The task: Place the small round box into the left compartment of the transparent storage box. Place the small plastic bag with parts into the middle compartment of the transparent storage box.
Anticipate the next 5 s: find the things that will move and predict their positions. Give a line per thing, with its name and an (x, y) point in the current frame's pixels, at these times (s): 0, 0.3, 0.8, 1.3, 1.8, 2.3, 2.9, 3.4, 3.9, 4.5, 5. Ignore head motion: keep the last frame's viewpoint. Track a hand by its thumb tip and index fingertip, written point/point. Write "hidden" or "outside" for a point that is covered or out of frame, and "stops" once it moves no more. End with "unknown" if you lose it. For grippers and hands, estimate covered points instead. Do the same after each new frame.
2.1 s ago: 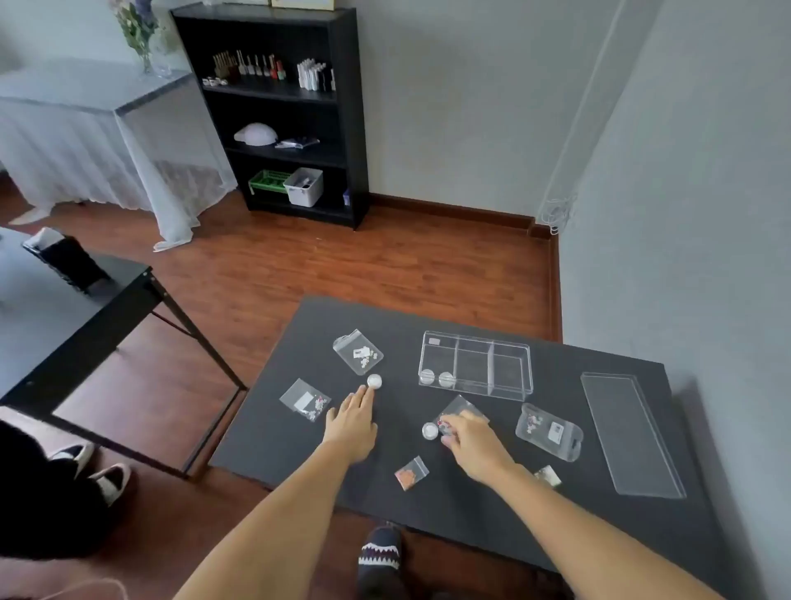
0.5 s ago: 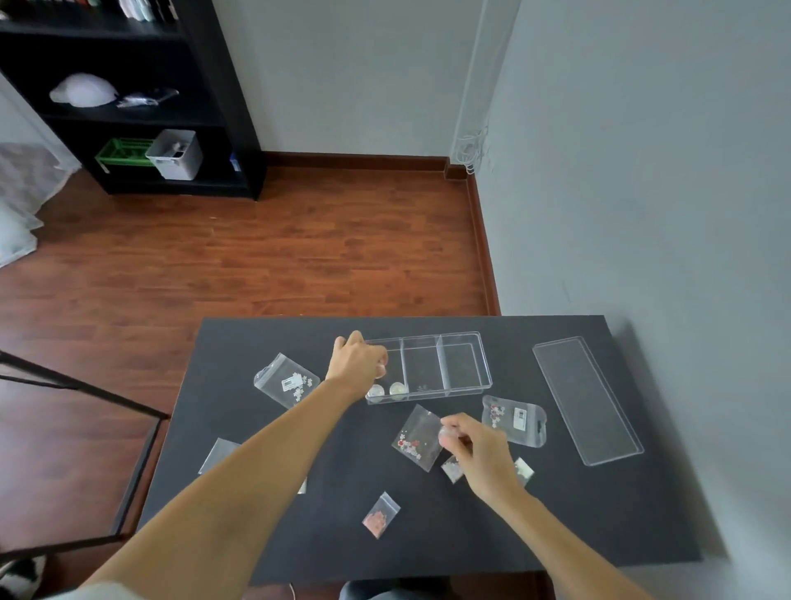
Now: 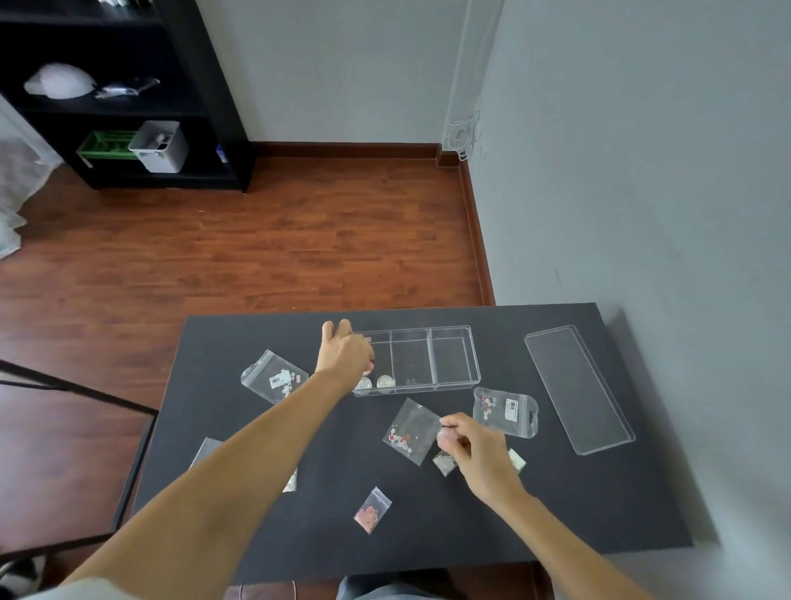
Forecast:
small round white box: (446, 437) (438, 413) (379, 357) (382, 364) (385, 370) stops
tiny zip bag of white parts: (445, 463) (445, 463) (445, 463) (445, 463) (445, 463) (458, 462) (433, 411) (412, 368) (412, 378) stops
tiny zip bag of cream parts: (515, 460) (515, 460) (515, 460) (515, 460) (515, 460) (507, 468) (506, 474) (504, 407) (495, 404) (466, 386) (420, 364)
left hand: (363, 359)/(364, 364) (361, 357)/(366, 354) (357, 375)/(346, 351) (356, 377)/(346, 346) (351, 385)/(333, 375) (446, 460)/(461, 431) (438, 457)/(451, 452) (401, 350)/(404, 354) (385, 369)/(399, 366) (377, 363)/(384, 350) (290, 472)/(294, 433)
right hand: (446, 435)/(442, 427) (438, 412)/(438, 415) (384, 351)/(378, 348) (397, 363)/(393, 368) (439, 378)/(432, 378) (510, 465)/(526, 449) (505, 474)/(512, 465) (506, 406)/(497, 410) (497, 416)/(500, 407) (476, 382)/(471, 374) (425, 359)/(424, 364)

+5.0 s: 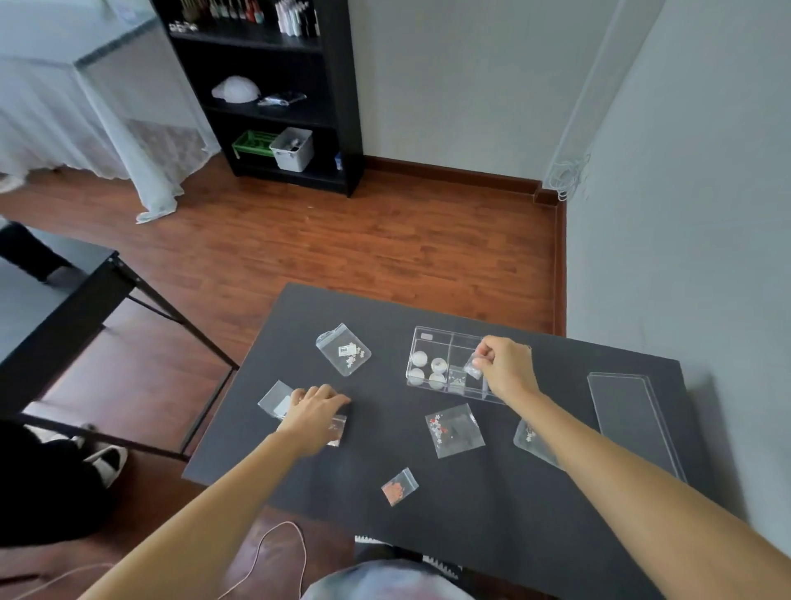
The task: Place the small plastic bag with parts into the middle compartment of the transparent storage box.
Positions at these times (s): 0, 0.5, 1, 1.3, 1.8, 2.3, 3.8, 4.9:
tiny zip bag of cream parts: (475, 366) (477, 386) (476, 382) (476, 379) (476, 379) (476, 379) hidden hidden
tiny zip bag of pale shiny parts: (336, 430) (341, 434) (364, 408) (432, 356) (473, 374) (462, 377) hidden hidden
tiny zip bag of orange parts: (399, 486) (399, 486) (399, 486) (399, 486) (399, 486) (409, 497) (470, 379) (470, 381)
clear bag of red and white beads: (455, 430) (455, 430) (455, 430) (455, 430) (455, 430) (455, 430) (455, 430) (467, 441)
labelled pouch of colored beads: (534, 442) (534, 442) (534, 442) (534, 442) (534, 442) (534, 442) (534, 442) (553, 433)
left hand: (337, 428)/(348, 398) (329, 429)/(340, 420) (359, 406)/(364, 405) (426, 359)/(433, 360) (461, 360)/(472, 367) (443, 361)/(453, 370) (430, 368)/(414, 335) (447, 438)/(482, 413)
right hand: (480, 363)/(479, 366) (487, 374)/(481, 379) (461, 401)/(458, 391) (414, 480)/(413, 452) (424, 480)/(421, 471) (421, 499)/(417, 474) (479, 371)/(478, 353) (536, 453)/(592, 433)

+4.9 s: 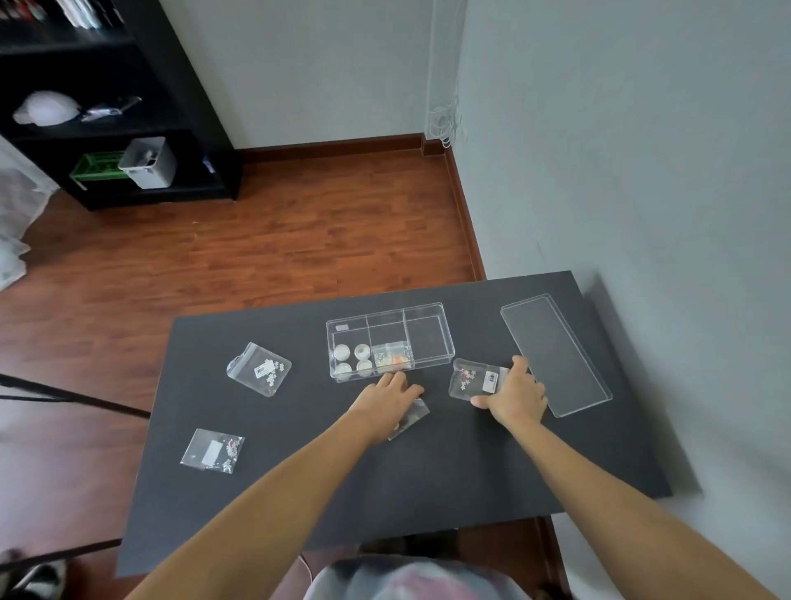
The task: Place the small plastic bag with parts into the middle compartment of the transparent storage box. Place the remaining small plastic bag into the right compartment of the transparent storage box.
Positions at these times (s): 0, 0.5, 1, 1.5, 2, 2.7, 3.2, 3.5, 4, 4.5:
clear bag of red and white beads: (409, 417) (415, 381) (432, 338) (433, 343) (428, 338) hidden hidden hidden hidden hidden
labelled pouch of colored beads: (480, 381) (491, 356) (501, 347) (507, 349) (478, 320) (426, 334) (425, 337) stops
left hand: (391, 421)/(416, 385) (405, 371)/(417, 376) (406, 324)/(421, 324) (405, 325)/(417, 332) (403, 331)/(397, 307) (397, 358)/(346, 325) (398, 359)/(350, 325) (336, 362)/(306, 334) (230, 447)/(182, 432) (229, 456)/(194, 434)
right hand: (474, 402)/(516, 365) (508, 364)/(515, 377) (519, 354)/(514, 361) (527, 355)/(522, 363) (495, 326)/(503, 338) (450, 318)/(439, 326) (447, 331)/(432, 312) (403, 306)/(395, 294) (278, 367)/(277, 339) (253, 393)/(233, 355)

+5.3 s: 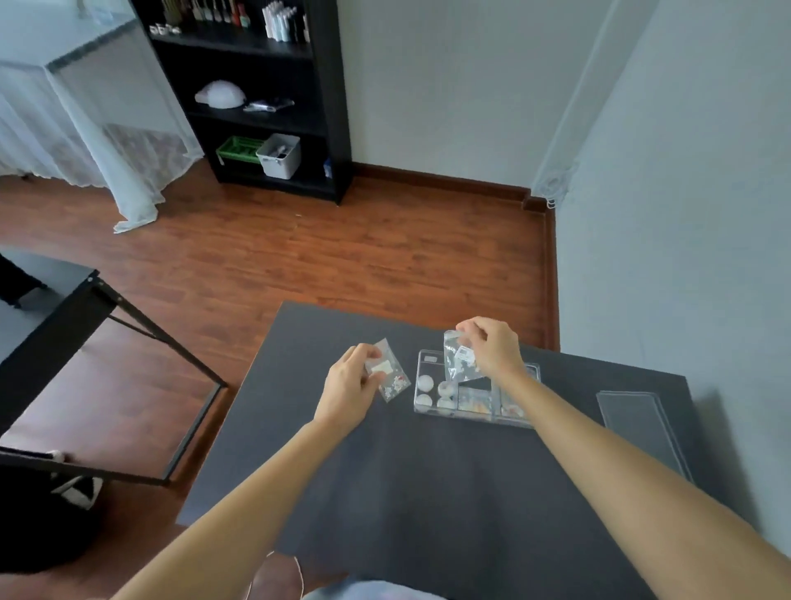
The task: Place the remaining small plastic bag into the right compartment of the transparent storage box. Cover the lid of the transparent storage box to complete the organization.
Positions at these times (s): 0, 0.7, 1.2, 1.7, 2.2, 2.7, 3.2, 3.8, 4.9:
clear pouch of white pieces: (462, 356) (517, 400) (519, 411) hidden hidden hidden hidden hidden hidden
labelled bag of silvery beads: (387, 370) (486, 370) (515, 385) (523, 398) stops
transparent rectangular lid: (643, 439) (643, 439) (643, 439) (643, 439) (643, 439) (643, 439) (652, 463) (662, 430) (481, 383)
left hand: (375, 374)/(377, 362) (466, 376)/(473, 366) (493, 374)/(502, 373) (506, 384)/(514, 373) (507, 380)/(508, 384) (579, 395)/(594, 378) (598, 423)/(623, 404) (601, 376)/(611, 367) (420, 357)/(426, 369)
right hand: (471, 324)/(459, 334) (528, 383)/(517, 382) (541, 385)/(531, 378) (543, 394)/(536, 381) (534, 397)/(534, 381) (608, 453)/(624, 440) (626, 513)/(670, 498) (730, 481)/(696, 482) (545, 388)/(542, 399)

